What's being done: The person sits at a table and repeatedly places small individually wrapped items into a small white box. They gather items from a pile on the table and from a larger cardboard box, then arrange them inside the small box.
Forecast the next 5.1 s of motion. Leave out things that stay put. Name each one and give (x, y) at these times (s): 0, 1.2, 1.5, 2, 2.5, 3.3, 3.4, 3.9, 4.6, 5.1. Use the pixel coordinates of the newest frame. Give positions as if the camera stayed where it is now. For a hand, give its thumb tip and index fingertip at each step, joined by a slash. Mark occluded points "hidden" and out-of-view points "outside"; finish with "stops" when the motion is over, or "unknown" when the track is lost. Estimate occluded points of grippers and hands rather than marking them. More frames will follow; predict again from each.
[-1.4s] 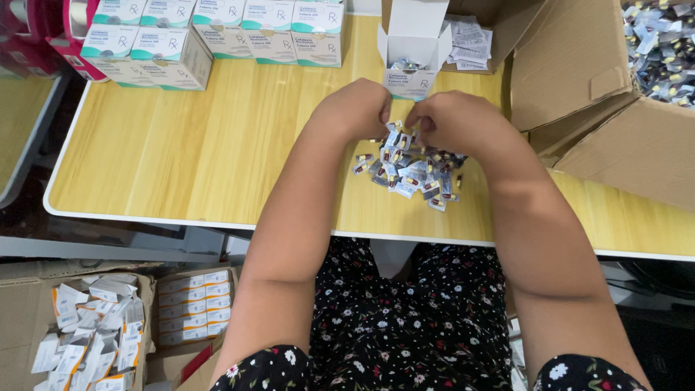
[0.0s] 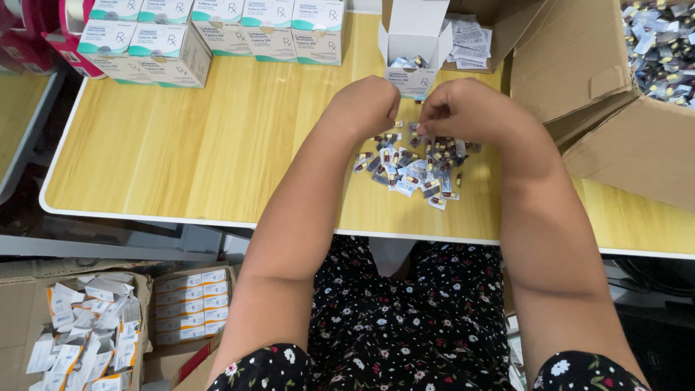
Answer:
left hand: (383, 123)/(386, 118) (383, 118)/(386, 118) (400, 62)/(400, 51) (383, 132)/(385, 123) (385, 138)/(384, 129) (395, 75)/(399, 65) (382, 114)/(392, 100) (383, 131)/(379, 121) (386, 103)/(387, 102) (389, 145)/(391, 135)
right hand: (424, 132)/(425, 125) (436, 55)/(451, 25) (434, 116)/(426, 103) (430, 121)/(426, 114) (429, 75)/(427, 70) (421, 139)/(433, 133) (418, 118)/(427, 115) (424, 129)/(417, 113) (399, 141)/(395, 133) (437, 57)/(444, 36)

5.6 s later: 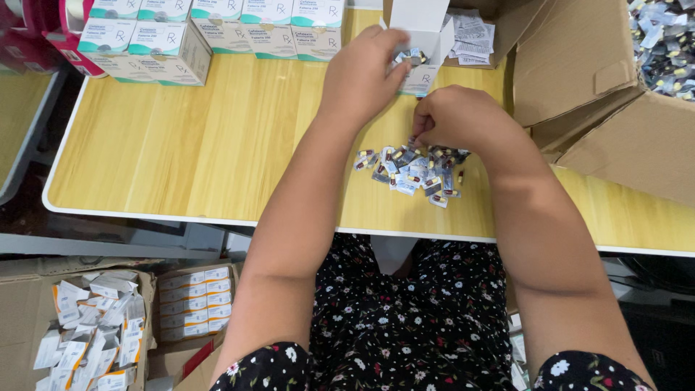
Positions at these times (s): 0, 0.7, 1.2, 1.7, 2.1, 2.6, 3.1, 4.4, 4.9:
left hand: (409, 67)/(404, 44) (408, 153)/(409, 135) (411, 100)/(408, 96) (398, 74)/(393, 57) (391, 105)/(382, 98) (405, 136)/(406, 130) (409, 62)/(407, 59) (372, 175)/(378, 136) (374, 157)/(384, 131)
right hand: (423, 147)/(420, 134) (438, 70)/(435, 55) (439, 145)/(429, 138) (438, 139)/(429, 134) (435, 66)/(446, 26) (442, 113)/(437, 101) (431, 137)/(434, 125) (422, 123)/(422, 109) (425, 118)/(421, 109)

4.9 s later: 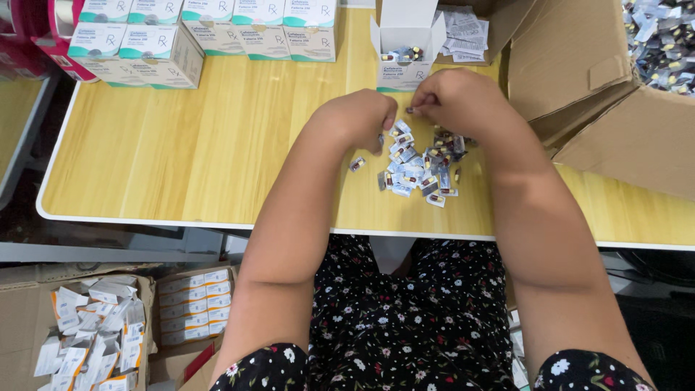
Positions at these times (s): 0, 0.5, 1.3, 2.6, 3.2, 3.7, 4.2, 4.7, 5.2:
pile of wrapped capsules: (421, 165) (421, 165) (421, 165) (421, 165) (421, 165) (421, 165) (441, 171) (438, 164) (409, 154)
wrapped red and yellow capsule: hidden (399, 134) (399, 134) (399, 134) (396, 136) (414, 60) hidden hidden hidden
left hand: (370, 155)/(380, 129) (376, 129)/(387, 116) (370, 100)/(369, 91) (349, 115)/(348, 104) (393, 61)/(393, 60) (387, 37)/(391, 29) (417, 213)/(457, 162) (439, 202)/(453, 187) (398, 129)/(410, 132)
right hand: (421, 114)/(417, 106) (420, 89)/(417, 70) (419, 75)/(417, 61) (417, 86)/(410, 84) (405, 136)/(398, 127) (418, 68)/(421, 57) (471, 107)/(455, 74) (448, 124)/(434, 117) (430, 123)/(421, 105)

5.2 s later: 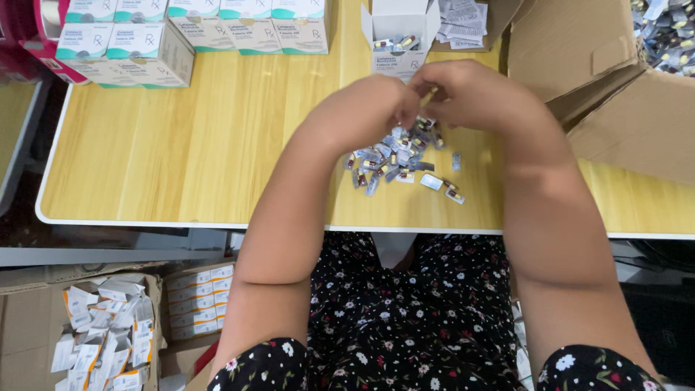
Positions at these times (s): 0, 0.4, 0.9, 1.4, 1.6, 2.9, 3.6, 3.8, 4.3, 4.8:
wrapped red and yellow capsule: (428, 97) (438, 88) (438, 88) (438, 84) (431, 16) hidden hidden hidden hidden hidden
left hand: (393, 120)/(406, 122) (353, 177)/(362, 118) (388, 152)/(379, 115) (378, 107)/(388, 106) (384, 97)/(390, 100) (378, 123)/(382, 115) (379, 108)/(383, 105) (379, 115)/(383, 110) (377, 126)/(379, 115) (388, 46)/(383, 36)
right hand: (427, 112)/(417, 94) (464, 166)/(469, 146) (466, 86)/(452, 69) (438, 89)/(437, 77) (440, 42)/(449, 20) (429, 89)/(426, 82) (424, 119)/(416, 111) (421, 68)/(419, 61) (411, 122)/(405, 103) (405, 126)/(401, 116)

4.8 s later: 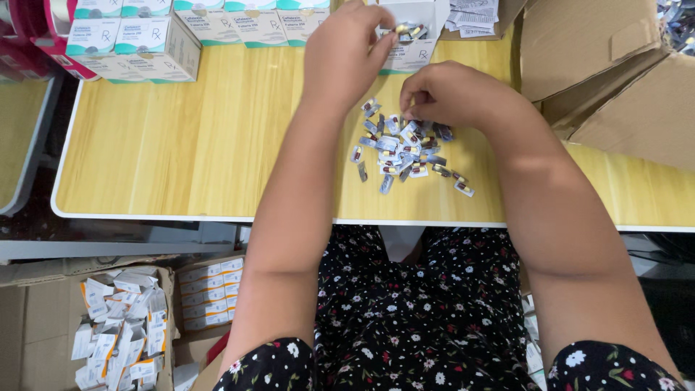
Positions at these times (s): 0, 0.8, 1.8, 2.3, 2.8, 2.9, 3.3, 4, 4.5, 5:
left hand: (394, 37)/(388, 26) (364, 110)/(364, 102) (371, 115)/(378, 98) (390, 71)/(395, 63) (385, 43)/(384, 35) (363, 96)/(370, 79) (370, 126)/(379, 118) (398, 69)/(395, 65) (390, 122)/(390, 113) (399, 22)/(398, 6)
right hand: (411, 119)/(407, 109) (426, 101)/(423, 95) (419, 54)/(419, 47) (413, 117)/(407, 104) (401, 122)/(399, 116) (411, 73)/(412, 67) (435, 81)/(425, 75) (413, 117)/(412, 109) (440, 82)/(435, 69) (428, 120)/(421, 115)

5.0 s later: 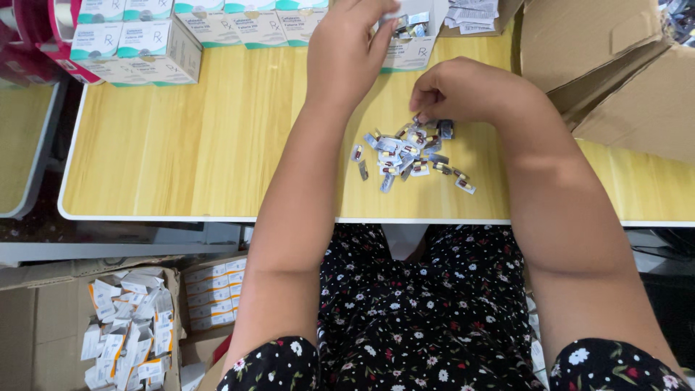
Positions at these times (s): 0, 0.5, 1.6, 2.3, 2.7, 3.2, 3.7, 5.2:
left hand: (392, 20)/(390, 4) (399, 128)/(386, 114) (400, 38)/(398, 23) (394, 111)/(394, 102) (399, 98)/(388, 92) (387, 14)/(386, 4) (380, 128)/(373, 110) (401, 121)/(411, 115)
right hand: (426, 117)/(419, 113) (430, 117)/(423, 111) (438, 135)/(436, 103) (422, 113)/(424, 104) (419, 104)/(420, 92) (443, 62)/(436, 47) (436, 88)/(430, 82) (437, 40)/(452, 27)

